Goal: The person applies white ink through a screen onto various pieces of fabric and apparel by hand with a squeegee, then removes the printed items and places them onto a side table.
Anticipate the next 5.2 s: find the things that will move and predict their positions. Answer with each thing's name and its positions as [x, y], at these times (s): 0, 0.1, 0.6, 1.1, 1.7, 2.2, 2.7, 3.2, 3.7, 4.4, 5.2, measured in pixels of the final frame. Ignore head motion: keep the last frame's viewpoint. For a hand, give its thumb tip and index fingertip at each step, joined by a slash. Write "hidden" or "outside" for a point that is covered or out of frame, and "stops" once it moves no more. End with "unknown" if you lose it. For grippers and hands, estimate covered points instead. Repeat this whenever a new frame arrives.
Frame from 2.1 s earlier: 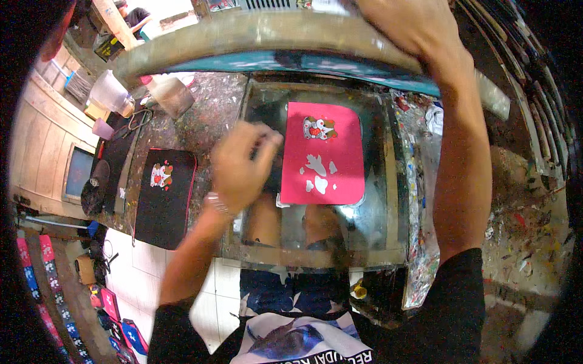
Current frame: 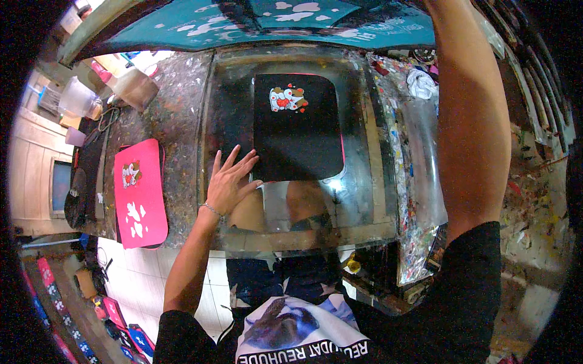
wooden screen printing frame with teal mesh: [269, 18] [266, 17] [267, 16] [274, 17] [266, 20] [245, 20] [249, 22] [250, 16] [273, 121] stops
small wooden squeegee: hidden hidden hidden hidden hidden hidden hidden hidden [292, 144] [290, 160] [289, 151]

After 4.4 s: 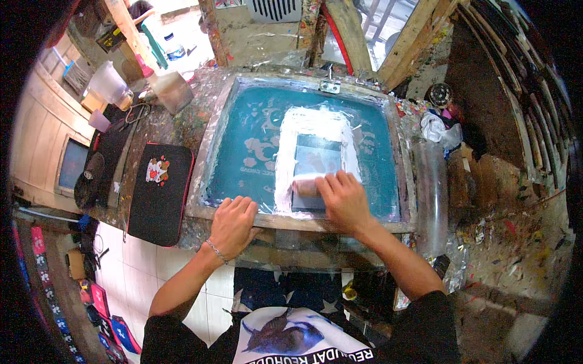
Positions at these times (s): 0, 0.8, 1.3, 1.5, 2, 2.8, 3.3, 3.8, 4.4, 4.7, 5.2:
small wooden squeegee: [313, 187] [313, 179] [313, 180] [322, 178] [329, 100] [313, 116] [314, 187] [315, 137] [312, 156] [315, 120] [307, 213]
right hand: [324, 190]/[322, 182] [324, 193]/[310, 176] [318, 195]/[308, 181] [329, 191]/[314, 175] [337, 110]/[335, 95] [321, 124]/[316, 113] [329, 198]/[323, 186] [324, 143]/[318, 131] [321, 158]/[315, 149] [324, 128]/[319, 117] [313, 222]/[312, 214]

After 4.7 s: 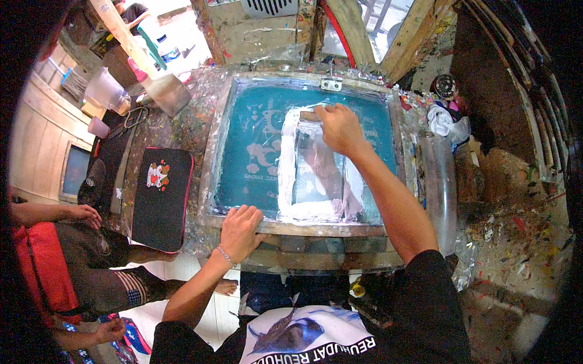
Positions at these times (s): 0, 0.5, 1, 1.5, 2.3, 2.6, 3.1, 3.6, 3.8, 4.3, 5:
wooden screen printing frame with teal mesh: [308, 153] [311, 154] [303, 114] [329, 38] [295, 41] [292, 39] [306, 145] [306, 151] [307, 152] [308, 150] [312, 150]
small wooden squeegee: [317, 116] [312, 215] [343, 95] hidden hidden hidden [330, 190] [325, 166] [319, 207] [320, 115] [320, 215]
black fabric piece with cartoon print: hidden hidden [329, 188] [326, 154] [236, 184] [151, 215] [71, 252] hidden hidden hidden hidden
left hand: [263, 235]/[258, 220] [264, 236]/[259, 221] [236, 132]/[216, 94] [297, 174]/[280, 169] [205, 176]/[204, 180] [125, 213]/[112, 204] [249, 209]/[252, 188] [270, 232]/[264, 216] stops
right hand: [327, 125]/[321, 113] [318, 224]/[317, 216] [322, 110]/[367, 87] outside outside outside [338, 212]/[353, 187] [344, 179]/[335, 164] [338, 215]/[327, 202] [330, 121]/[326, 112] [326, 234]/[328, 218]

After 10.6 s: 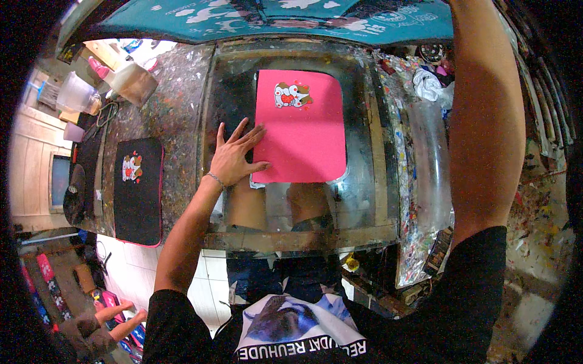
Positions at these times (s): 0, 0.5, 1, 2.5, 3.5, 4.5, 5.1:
wooden screen printing frame with teal mesh: hidden [240, 67] [279, 120] [284, 123] [252, 46] outside [356, 5]
small wooden squeegee: hidden [315, 17] [295, 135] [289, 108] outside hidden hidden
pink fabric piece with cartoon print: [300, 126] [285, 145] [285, 145] [285, 145] [285, 145] [239, 150] [145, 166]
left hand: [268, 166]/[263, 129] [189, 121]/[169, 53] [243, 213]/[235, 196] [249, 214]/[241, 197] [179, 68]/[146, 46] [197, 158]/[197, 155] [267, 160]/[261, 130]

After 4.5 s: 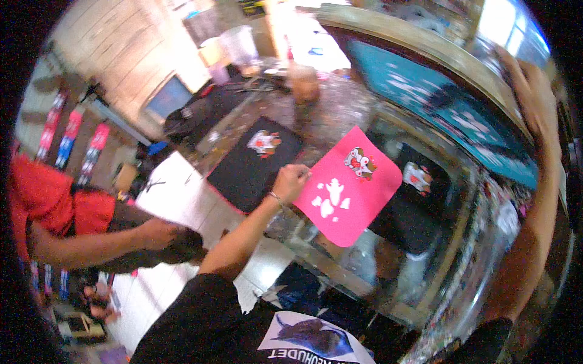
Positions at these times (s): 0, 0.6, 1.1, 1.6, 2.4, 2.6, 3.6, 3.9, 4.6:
wooden screen printing frame with teal mesh: [437, 100] [473, 129] [475, 136] [476, 142] [476, 141] [469, 136] hidden hidden [473, 141]
pink fabric piece with cartoon print: [348, 187] [283, 153] [283, 153] hidden hidden hidden hidden hidden hidden
left hand: [307, 172]/[307, 170] [359, 206]/[368, 182] [369, 228]/[384, 199] [368, 228]/[383, 200] unknown
right hand: [501, 53]/[513, 73] [520, 74]/[537, 113] unknown

